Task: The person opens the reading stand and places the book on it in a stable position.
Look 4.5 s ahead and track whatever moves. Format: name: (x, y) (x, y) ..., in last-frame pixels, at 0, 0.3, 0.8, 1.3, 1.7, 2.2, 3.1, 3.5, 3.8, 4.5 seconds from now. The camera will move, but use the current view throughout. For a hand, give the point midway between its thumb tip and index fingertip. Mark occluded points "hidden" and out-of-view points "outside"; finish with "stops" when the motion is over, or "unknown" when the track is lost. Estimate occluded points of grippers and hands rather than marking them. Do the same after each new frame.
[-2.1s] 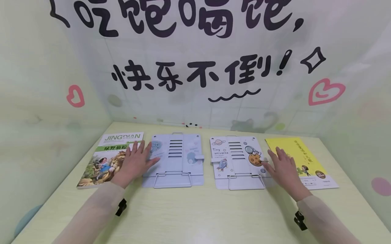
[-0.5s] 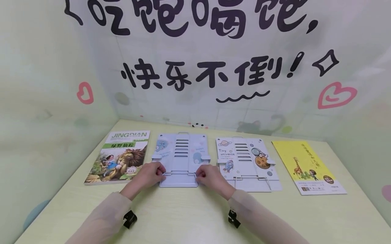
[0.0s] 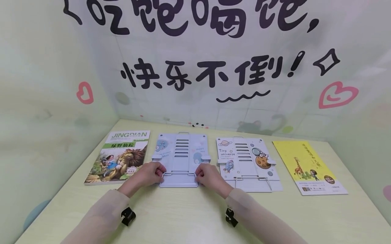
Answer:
left hand: (159, 177) (159, 177) (158, 177) (157, 178) (157, 179) (156, 180) (151, 152) (152, 147) stops
right hand: (190, 178) (190, 177) (191, 177) (190, 179) (191, 180) (191, 182) (206, 156) (206, 151) stops

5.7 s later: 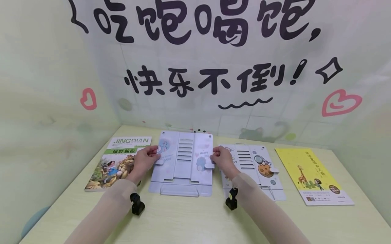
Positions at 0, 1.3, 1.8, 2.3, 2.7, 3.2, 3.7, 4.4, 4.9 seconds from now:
pale blue metal reading stand: (184, 163) (184, 162) (184, 162) (183, 163) (184, 163) (184, 163) (184, 165) (182, 168) (180, 173)
left hand: (153, 151) (152, 151) (150, 145) (158, 125) (189, 124) (195, 134) (195, 137) (193, 141) (189, 150)
right hand: (206, 154) (208, 156) (209, 157) (209, 158) (210, 158) (209, 160) (209, 164) (213, 157) (209, 153)

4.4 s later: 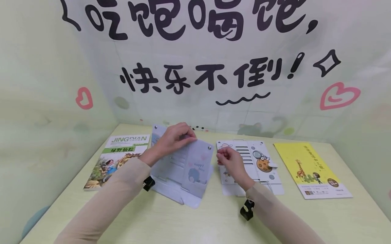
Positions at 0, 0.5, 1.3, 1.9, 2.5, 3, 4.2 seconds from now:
pale blue metal reading stand: (179, 165) (177, 171) (173, 179) (174, 181) (178, 179) (174, 180) (168, 182)
left hand: (190, 139) (186, 148) (179, 158) (180, 159) (182, 159) (179, 161) (174, 162)
right hand: (211, 154) (207, 150) (205, 156) (206, 155) (217, 166) (205, 171) (187, 192)

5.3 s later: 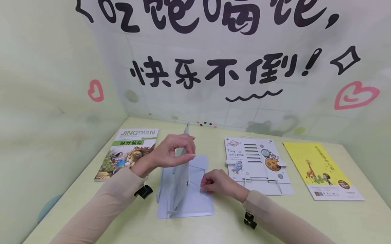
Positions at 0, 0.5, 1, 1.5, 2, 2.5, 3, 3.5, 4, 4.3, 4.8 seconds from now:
pale blue metal reading stand: (181, 178) (185, 177) (187, 177) (187, 178) (187, 178) (187, 177) (186, 175) (188, 171) (188, 170) (187, 166) (186, 156)
left hand: (186, 157) (195, 159) (197, 159) (198, 160) (198, 159) (199, 159) (198, 143) (185, 134) (182, 135) (174, 132) (161, 131)
right hand: (197, 190) (198, 189) (198, 189) (198, 189) (198, 188) (199, 190) (188, 206) (182, 198) (186, 195) (197, 186) (207, 163)

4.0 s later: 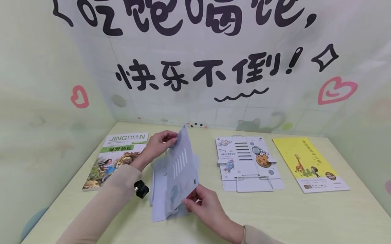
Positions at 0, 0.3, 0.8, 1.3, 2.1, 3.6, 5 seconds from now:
pale blue metal reading stand: (180, 172) (178, 168) (176, 158) (172, 151) (171, 147) (168, 156) (168, 156)
green and white storybook with lion cover: (117, 159) (117, 159) (117, 159) (117, 159) (117, 159) (114, 161) (108, 155)
left hand: (172, 138) (164, 135) (150, 135) (142, 138) (141, 141) (87, 161) (73, 158)
right hand: (178, 198) (189, 188) (198, 164) (201, 145) (200, 138) (134, 177) (131, 174)

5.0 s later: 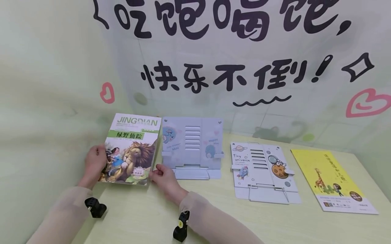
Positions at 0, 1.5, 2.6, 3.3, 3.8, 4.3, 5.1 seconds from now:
green and white storybook with lion cover: (131, 148) (185, 116) (190, 133) (192, 141) stops
left hand: (98, 149) (153, 120) (163, 138) (163, 143) (163, 144) (169, 134) (234, 171)
right hand: (147, 169) (204, 129) (209, 140) (209, 147) (210, 147) (229, 143) (284, 174)

